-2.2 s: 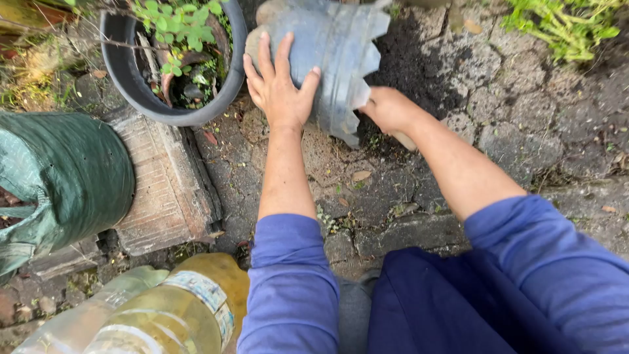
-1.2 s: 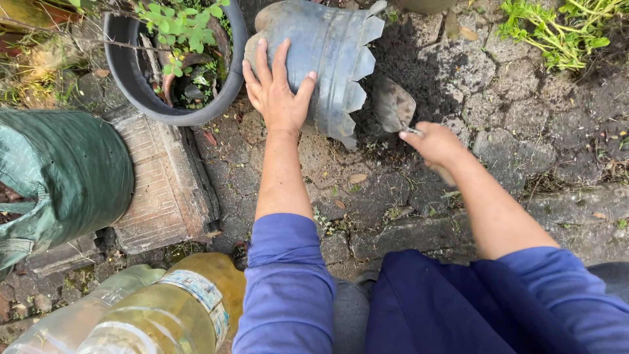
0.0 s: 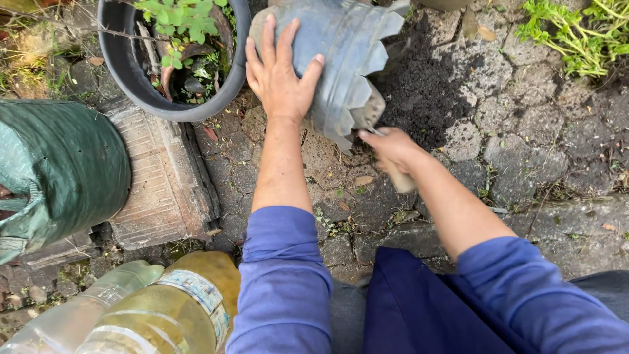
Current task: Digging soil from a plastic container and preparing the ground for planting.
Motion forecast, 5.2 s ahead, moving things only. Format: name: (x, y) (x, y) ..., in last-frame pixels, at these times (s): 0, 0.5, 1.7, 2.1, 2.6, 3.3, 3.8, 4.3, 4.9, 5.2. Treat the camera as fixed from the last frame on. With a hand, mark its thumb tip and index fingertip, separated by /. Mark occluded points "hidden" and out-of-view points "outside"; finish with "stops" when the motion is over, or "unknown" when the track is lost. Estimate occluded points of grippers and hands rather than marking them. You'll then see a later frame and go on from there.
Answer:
cut plastic bottle planter with scalloped rim: (329, 61) (325, 59) (340, 58) (338, 57) (336, 61) (333, 69) (362, 97) (426, 86) (427, 81) (416, 84)
metal trowel with wooden handle: (375, 133) (438, 108) (418, 84) (439, 96) (436, 133) (464, 122) (464, 146) (463, 175) stops
left hand: (321, 64)/(297, 21) (322, 57)/(297, 17) (353, 48)/(322, 4) (346, 59)/(314, 12) (343, 65)/(292, 12) (321, 66)/(255, 30) (331, 97)/(299, 62) (443, 76)/(425, 29) (390, 100)/(345, 80) (378, 100)/(343, 87)
right hand: (359, 137)/(368, 138) (426, 147)/(440, 129) (432, 110)/(433, 100) (450, 127)/(452, 111) (431, 156)/(438, 151) (445, 143)/(470, 131) (391, 98)/(406, 67) (456, 78)/(468, 44) (463, 92)/(499, 41) (452, 91)/(485, 46)

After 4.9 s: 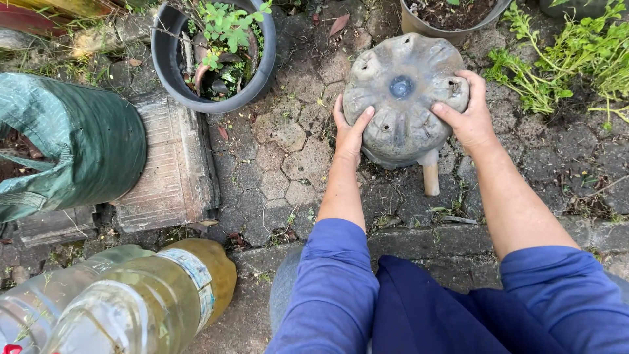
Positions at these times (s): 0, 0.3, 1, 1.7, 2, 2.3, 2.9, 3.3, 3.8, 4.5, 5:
cut plastic bottle planter with scalloped rim: (405, 98) (396, 99) (402, 103) (394, 100) (379, 99) (382, 105) (401, 79) (432, 57) (427, 63) (371, 97) (368, 86)
left hand: (375, 109)/(341, 96) (365, 107)/(338, 102) (368, 104)/(341, 90) (352, 95)/(334, 79) (316, 105)/(309, 99) (315, 114)/(311, 106) (334, 94)/(317, 68) (360, 67)/(327, 31) (360, 76)/(326, 35) (307, 103)/(300, 95) (291, 93)/(286, 85)
right hand: (433, 108)/(459, 73) (423, 105)/(448, 74) (451, 108)/(458, 82) (454, 125)/(447, 133) (445, 107)/(439, 111) (449, 109)/(445, 114) (484, 91)/(469, 95) (471, 85)/(455, 68) (477, 80)/(461, 68) (431, 101)/(429, 114) (442, 80)/(442, 87)

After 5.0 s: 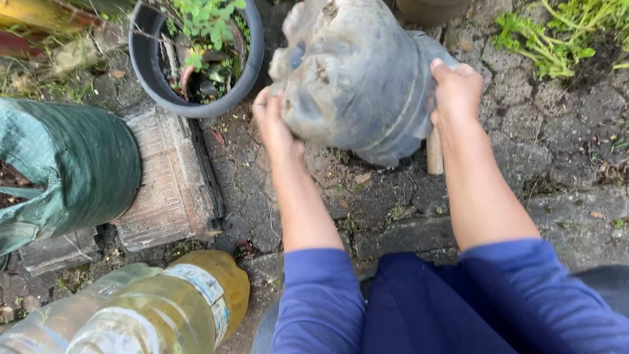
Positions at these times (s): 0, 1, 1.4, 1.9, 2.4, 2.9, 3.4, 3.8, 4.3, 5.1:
cut plastic bottle planter with scalloped rim: (359, 77) (313, 90) (309, 91) (310, 92) (310, 93) (307, 94) (306, 96) (304, 93) stops
metal trowel with wooden handle: (434, 149) (440, 110) (434, 97) (382, 111) (417, 109) (415, 116) (379, 132) (403, 128) (406, 126) (380, 100)
left hand: (279, 93)/(273, 86) (320, 71)/(281, 46) (322, 76)/(291, 48) (323, 83)/(291, 53) (325, 88)/(291, 52) (325, 88)/(293, 53) (325, 90)/(293, 54) (339, 110)/(307, 75) (362, 126)/(334, 91) (363, 135)/(342, 93)
right hand: (435, 61)/(436, 68) (430, 148)/(447, 136) (435, 130)/(449, 138) (400, 129)/(404, 125) (430, 144)/(451, 133) (424, 147)/(440, 139) (394, 155)/(407, 148) (416, 155)/(431, 144) (415, 147)/(431, 130) (378, 120)/(399, 105)

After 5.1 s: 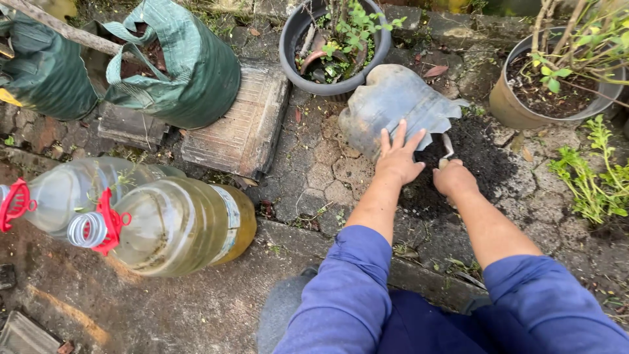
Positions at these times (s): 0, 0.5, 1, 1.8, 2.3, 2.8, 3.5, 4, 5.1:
cut plastic bottle planter with scalloped rim: (398, 111) (394, 108) (395, 106) (403, 117) (426, 124) (428, 127) (434, 133) (441, 137) (513, 83)
metal trowel with wooden handle: (447, 152) (448, 166) (449, 164) (452, 165) (453, 183) (431, 196) stops
left hand: (421, 169)/(423, 130) (421, 166)/(423, 127) (423, 146)/(421, 122) (375, 98)/(354, 90) (393, 112)/(380, 101) (429, 138)/(426, 117) (393, 125)/(378, 119) (400, 129)/(384, 119) (484, 63)/(455, 15)
right hand: (434, 170)/(456, 169) (443, 186)/(465, 187) (442, 185)/(468, 185) (446, 189)/(466, 190) (448, 193)/(469, 193) (459, 86)/(467, 82) (463, 111)/(465, 100) (502, 154)/(510, 162) (565, 80)/(532, 83)

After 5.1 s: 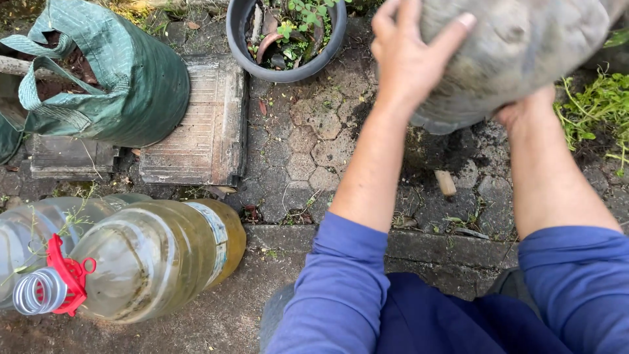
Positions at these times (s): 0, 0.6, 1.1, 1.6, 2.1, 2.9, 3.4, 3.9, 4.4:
cut plastic bottle planter with scalloped rim: (496, 49) (437, 53) (376, 95) (353, 114) (335, 128) (328, 131) (333, 121) (337, 123) (337, 124)
metal trowel with wooden handle: (444, 181) (444, 181) (444, 181) (444, 181) (444, 181) (498, 135) (544, 60) (482, 103) (482, 100)
left hand: (471, 32)/outside (336, 62)/(325, 51) (286, 96)/(299, 97) (297, 141)/(287, 104) (286, 154)/(276, 130) (362, 98)/(354, 102) (380, 89)/(367, 94) (386, 91)/(374, 98) (388, 90)/(375, 96)
right hand: (543, 38)/(506, 47) (537, 4)/outside (354, 175)/(351, 171) (410, 143)/(413, 135) (432, 208)/(447, 195) (468, 158)/(487, 171) (550, 128)/(573, 114) (470, 144)/(484, 150) (453, 147)/(466, 151)

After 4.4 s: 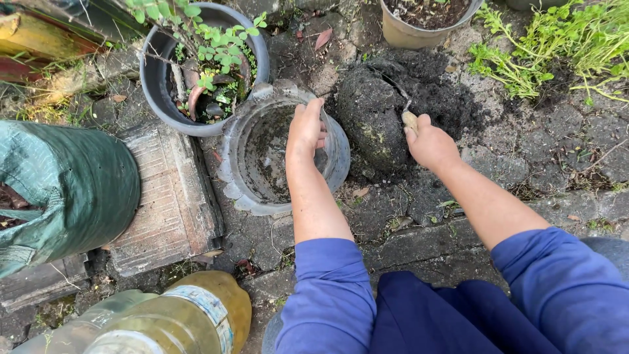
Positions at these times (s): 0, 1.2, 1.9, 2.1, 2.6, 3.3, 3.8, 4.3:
metal trowel with wooden handle: (406, 103) (408, 103) (402, 107) (405, 101) (395, 120) (394, 128) (431, 147) (408, 137)
right hand: (408, 130)/(422, 127) (410, 133)/(423, 132) (403, 129)/(417, 128) (408, 120)/(421, 127) (396, 143)/(410, 140) (399, 152)/(414, 148) (456, 172)/(480, 157) (427, 151)/(445, 148)

